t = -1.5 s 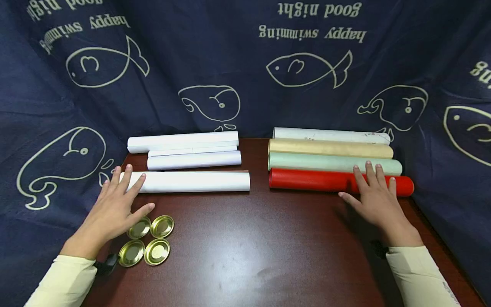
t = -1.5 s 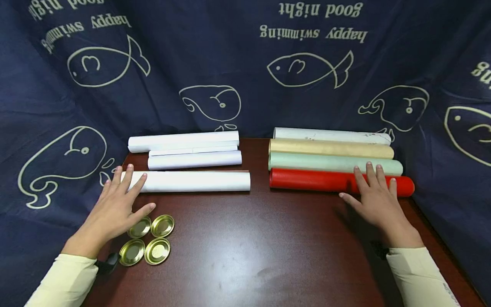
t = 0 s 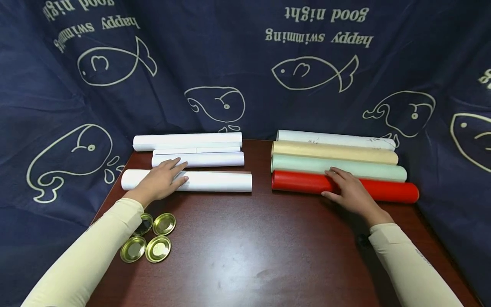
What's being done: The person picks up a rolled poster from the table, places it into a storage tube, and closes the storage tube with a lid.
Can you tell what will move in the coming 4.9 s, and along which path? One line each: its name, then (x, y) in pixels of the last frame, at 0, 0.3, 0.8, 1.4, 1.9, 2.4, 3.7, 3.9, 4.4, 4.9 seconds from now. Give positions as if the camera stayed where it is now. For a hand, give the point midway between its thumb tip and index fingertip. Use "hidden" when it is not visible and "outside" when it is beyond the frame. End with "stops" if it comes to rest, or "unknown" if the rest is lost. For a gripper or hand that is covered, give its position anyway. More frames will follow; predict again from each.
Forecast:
red storage tube: (344, 187) (344, 187) (345, 187) (345, 188) (345, 190) (344, 191) (344, 190) (344, 190) (346, 200) (345, 202)
left hand: (191, 171) (192, 175) (194, 176) (193, 178) (193, 184) (193, 184) (192, 184) (191, 182) (188, 183) (188, 189)
right hand: (329, 183) (328, 183) (328, 183) (328, 184) (326, 188) (324, 188) (324, 187) (325, 188) (326, 198) (328, 202)

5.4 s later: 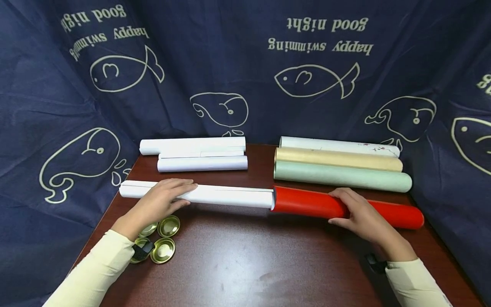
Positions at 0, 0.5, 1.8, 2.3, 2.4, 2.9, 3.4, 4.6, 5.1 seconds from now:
white rolled poster: (197, 194) (201, 195) (211, 199) (219, 204) (221, 204) (236, 205) (238, 204) (232, 206) (233, 208)
red storage tube: (348, 208) (342, 207) (334, 207) (330, 206) (329, 206) (330, 208) (329, 207) (330, 209) (327, 210)
left hand: (197, 194) (202, 197) (229, 201) (236, 206) (238, 206) (251, 207) (246, 208) (201, 204) (225, 209)
right hand: (333, 209) (327, 209) (319, 208) (314, 208) (313, 208) (312, 209) (311, 209) (312, 210) (309, 213)

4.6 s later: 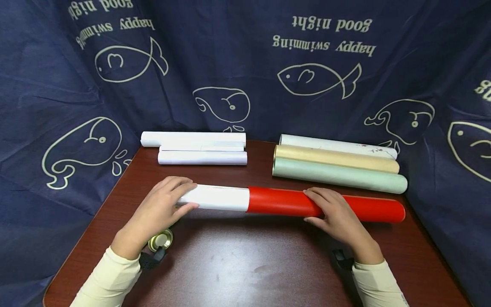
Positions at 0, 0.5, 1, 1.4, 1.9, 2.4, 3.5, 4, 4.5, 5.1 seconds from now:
white rolled poster: (232, 199) (233, 202) (234, 203) (234, 204) (232, 204) (239, 206) (246, 203) stops
red storage tube: (327, 206) (324, 207) (319, 207) (318, 208) (320, 209) (319, 209) stops
left hand: (202, 196) (225, 202) (242, 205) (244, 205) (226, 202) (243, 209) (229, 208) (191, 209) (183, 214) (180, 216)

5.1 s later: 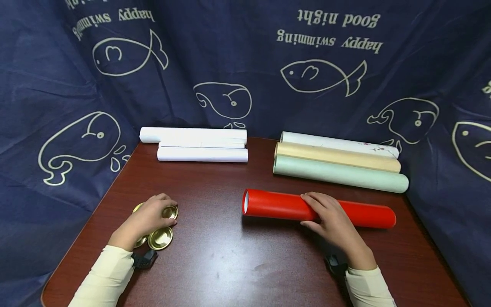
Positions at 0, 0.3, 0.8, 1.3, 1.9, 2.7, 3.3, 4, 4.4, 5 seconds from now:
red storage tube: (318, 209) (318, 210) (318, 211) (318, 211) (320, 211) (318, 209) (335, 206) (346, 193) stops
gold metal lid: (170, 212) (172, 209) (200, 207) (235, 200) (243, 201) (243, 204) (261, 201) (274, 185) stops
left hand: (180, 214) (182, 210) (211, 207) (242, 202) (252, 204) (250, 206) (244, 198) (220, 190) (215, 181) (201, 165)
right hand: (306, 210) (306, 211) (306, 211) (305, 212) (305, 212) (303, 211) (317, 205) (328, 191) (328, 188) (329, 180)

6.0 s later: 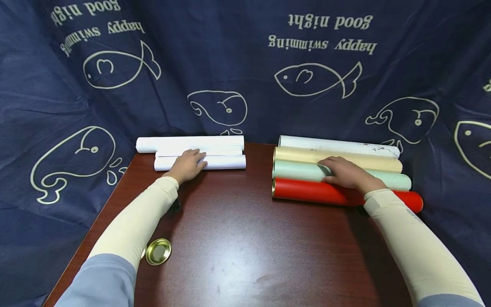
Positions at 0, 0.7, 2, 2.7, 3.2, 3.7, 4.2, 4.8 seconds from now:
pale lavender rolled poster: (201, 163) (201, 166) (200, 172) (201, 174) (200, 174) (202, 173) (199, 175) (193, 183)
mint green storage tube: (341, 176) (341, 176) (341, 178) (338, 178) (338, 178) (336, 167) (349, 172) (345, 201)
left hand: (210, 158) (209, 163) (208, 171) (211, 173) (210, 173) (211, 172) (207, 174) (200, 183)
right hand: (325, 172) (324, 174) (321, 176) (318, 176) (317, 175) (317, 163) (324, 169) (324, 196)

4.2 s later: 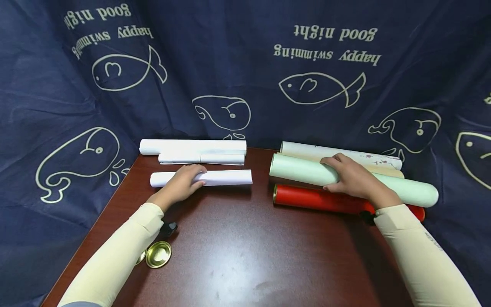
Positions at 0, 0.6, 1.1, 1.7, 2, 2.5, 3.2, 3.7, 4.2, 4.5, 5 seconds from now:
pale lavender rolled poster: (202, 178) (196, 186) (200, 191) (207, 194) (208, 196) (217, 200) (233, 201) (246, 204) (253, 206) (251, 208) (246, 210)
mint green storage tube: (352, 180) (347, 209) (341, 207) (343, 209) (341, 211) (341, 212) (338, 212) (335, 214) stops
left hand: (209, 178) (202, 187) (207, 192) (214, 194) (217, 197) (228, 200) (247, 202) (259, 202) (265, 203) (254, 204) (218, 205)
right hand: (326, 176) (326, 204) (323, 204) (323, 205) (322, 208) (318, 210) (317, 211) (314, 212) stops

